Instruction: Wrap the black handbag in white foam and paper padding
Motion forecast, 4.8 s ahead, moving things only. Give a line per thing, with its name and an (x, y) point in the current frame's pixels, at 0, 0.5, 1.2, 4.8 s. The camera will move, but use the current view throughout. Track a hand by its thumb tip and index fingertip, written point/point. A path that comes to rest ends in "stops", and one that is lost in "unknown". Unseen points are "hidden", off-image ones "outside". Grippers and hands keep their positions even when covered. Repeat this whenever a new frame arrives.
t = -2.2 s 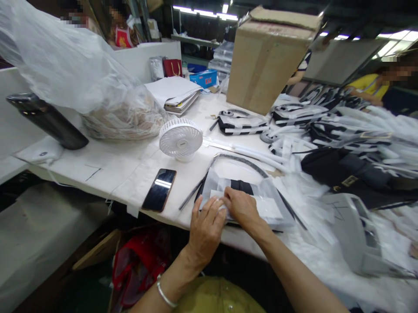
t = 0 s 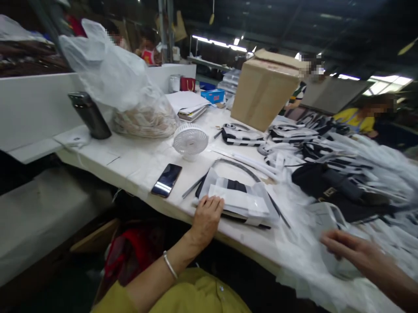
left hand: (218, 210)/(224, 201) (218, 209)/(223, 201) (214, 209)/(223, 201) (274, 244)/(274, 242)
right hand: (317, 239)/(324, 250) (221, 194)/(221, 194) (219, 187)/(221, 175) (302, 231)/(292, 223)

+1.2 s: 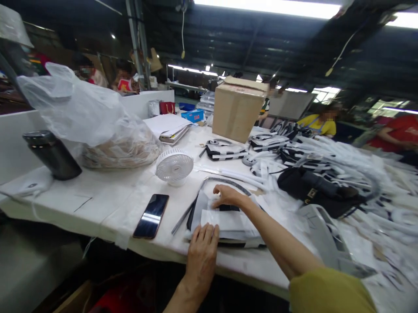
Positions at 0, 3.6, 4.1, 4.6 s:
small white wrapping piece: hidden (277, 252) (264, 262) (252, 271)
left hand: (209, 241)/(218, 228) (278, 272)/(278, 267) unknown
right hand: (211, 211)/(212, 197) (299, 253)/(288, 244) unknown

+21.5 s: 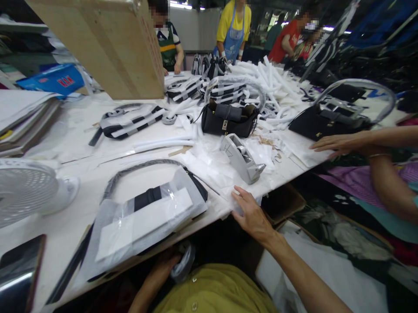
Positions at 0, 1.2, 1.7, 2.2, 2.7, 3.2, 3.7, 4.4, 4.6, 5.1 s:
coiled strap in translucent wrap: (184, 262) hidden hidden (183, 263) (123, 192) (141, 181) (138, 182) (138, 185) (138, 184) (138, 181)
right hand: (235, 210)/(230, 194) (230, 217)/(225, 201) (266, 208)/(264, 209) (182, 278)/(162, 261) (125, 181)/(119, 177) (142, 172)/(140, 168) (136, 174)/(130, 167) (134, 175)/(136, 170) (146, 158)/(148, 158) (167, 158)/(167, 152)

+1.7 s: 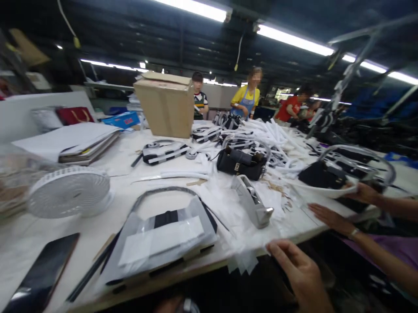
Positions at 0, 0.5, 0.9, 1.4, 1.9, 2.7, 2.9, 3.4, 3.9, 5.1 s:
coiled strap in translucent wrap: hidden (192, 284) (156, 204) (162, 201) stops
brown paper strip: (196, 183) (196, 183) (196, 183) (196, 183) (196, 183) (196, 183) (196, 183) (197, 177) (197, 172) (160, 188)
right hand: (272, 244)/(271, 248) (190, 297)/(180, 269) (160, 195)/(157, 191) (165, 193)/(164, 190) (160, 194)/(157, 186) (159, 194)/(161, 191) (172, 182)/(173, 182) (186, 185)/(188, 180) (195, 169)/(196, 171) (162, 193)/(158, 194)

